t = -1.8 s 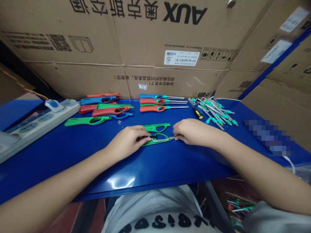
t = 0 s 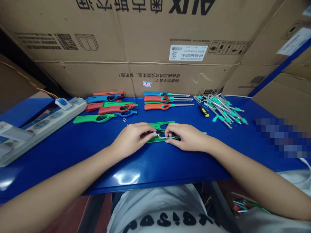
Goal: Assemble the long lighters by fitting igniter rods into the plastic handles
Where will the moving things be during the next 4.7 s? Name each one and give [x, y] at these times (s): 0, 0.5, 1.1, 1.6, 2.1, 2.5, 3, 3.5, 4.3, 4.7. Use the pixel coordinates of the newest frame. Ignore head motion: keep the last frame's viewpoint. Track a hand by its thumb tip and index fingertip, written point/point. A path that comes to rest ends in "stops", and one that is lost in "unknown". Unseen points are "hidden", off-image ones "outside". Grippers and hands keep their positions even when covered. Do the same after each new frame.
right hand: [168, 141]/[167, 138] [168, 140]/[167, 137] [168, 140]/[166, 137] [169, 141]/[166, 139] [164, 140]/[166, 137] [166, 135]/[169, 136] [168, 135]/[171, 135] [166, 138]/[170, 137] [164, 136]/[165, 136] [164, 136]/[162, 136]

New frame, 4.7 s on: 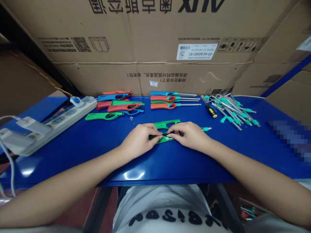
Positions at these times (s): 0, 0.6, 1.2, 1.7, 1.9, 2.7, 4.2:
open green lighter handle with inner parts: [162, 138] [164, 138] [164, 139] [167, 140] [167, 140] [166, 140] [168, 139]
left hand: [161, 137]/[165, 137] [161, 143]/[161, 138] [163, 144]/[166, 135] [166, 145]/[167, 140] [165, 145]/[166, 141] [165, 145]/[169, 142] [166, 145]/[170, 141]
right hand: [169, 135]/[168, 135] [169, 135]/[169, 135] [171, 134]/[174, 137] [170, 135]/[176, 138] [171, 135]/[176, 138] [173, 141]/[176, 140] [179, 138]/[179, 140]

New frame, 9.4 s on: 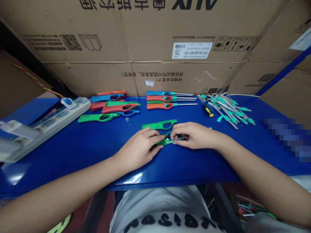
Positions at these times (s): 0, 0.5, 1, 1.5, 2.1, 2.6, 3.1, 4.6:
metal igniter rod with teal collar: [195, 133] [196, 133] [196, 133] [197, 133] [199, 136] [199, 136] [198, 136] [188, 135]
small teal plastic trigger: hidden hidden hidden [220, 118] [216, 117] [198, 122] [194, 119] [174, 127]
right hand: [176, 142]/[173, 142] [177, 143]/[175, 140] [171, 137]/[170, 139] [225, 115]/[217, 112] [221, 119]/[221, 118] [201, 126]/[205, 125] [194, 119]/[191, 119] [180, 130]/[180, 130]

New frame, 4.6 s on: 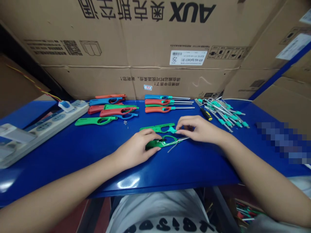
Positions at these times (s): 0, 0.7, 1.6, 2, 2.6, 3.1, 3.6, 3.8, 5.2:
metal igniter rod with teal collar: [185, 138] [189, 133] [187, 134] [188, 135] [190, 135] [189, 136] [179, 138] [180, 139] [190, 134]
small teal plastic trigger: [172, 130] [165, 139] [165, 140] [164, 141] [164, 141] [165, 139] stops
left hand: [160, 147]/[164, 140] [159, 147]/[162, 141] [159, 149]/[162, 139] [159, 148]/[163, 139] [161, 143]/[162, 144] [158, 137]/[162, 137] [158, 143]/[164, 141] [159, 147]/[167, 143] [155, 146]/[163, 141]
right hand: [178, 133]/[178, 134] [171, 140]/[171, 143] [171, 142]/[172, 146] [170, 144]/[169, 141] [166, 145]/[165, 141] [168, 132]/[167, 132] [178, 143]/[173, 143] [175, 143]/[175, 144] [218, 110]/[217, 109]

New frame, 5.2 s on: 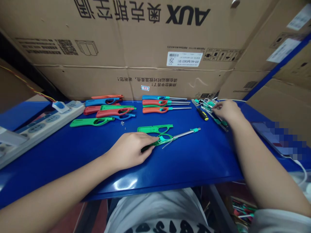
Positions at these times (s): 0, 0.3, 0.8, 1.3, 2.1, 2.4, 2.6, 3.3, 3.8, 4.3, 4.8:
thin metal piece with white plastic tip: hidden hidden hidden [155, 131] [160, 140] [161, 141] [161, 141] [155, 133] [153, 136] [154, 138] [155, 139]
left hand: [152, 146]/[160, 141] [152, 147]/[160, 139] [153, 146]/[162, 136] [160, 132]/[164, 130] [164, 147]/[163, 145] [163, 147]/[163, 145] [164, 148]/[163, 146] [159, 135]/[155, 139] [159, 138]/[158, 138] [160, 141]/[160, 139] [160, 141]/[161, 140]
right hand: [214, 111]/[213, 109] [210, 112]/[211, 112] [220, 108]/[221, 109] [162, 136]/[163, 134] [165, 138]/[160, 137] [165, 138]/[161, 139] [165, 139]/[160, 139] [166, 145]/[166, 144] [165, 139]/[166, 140] stops

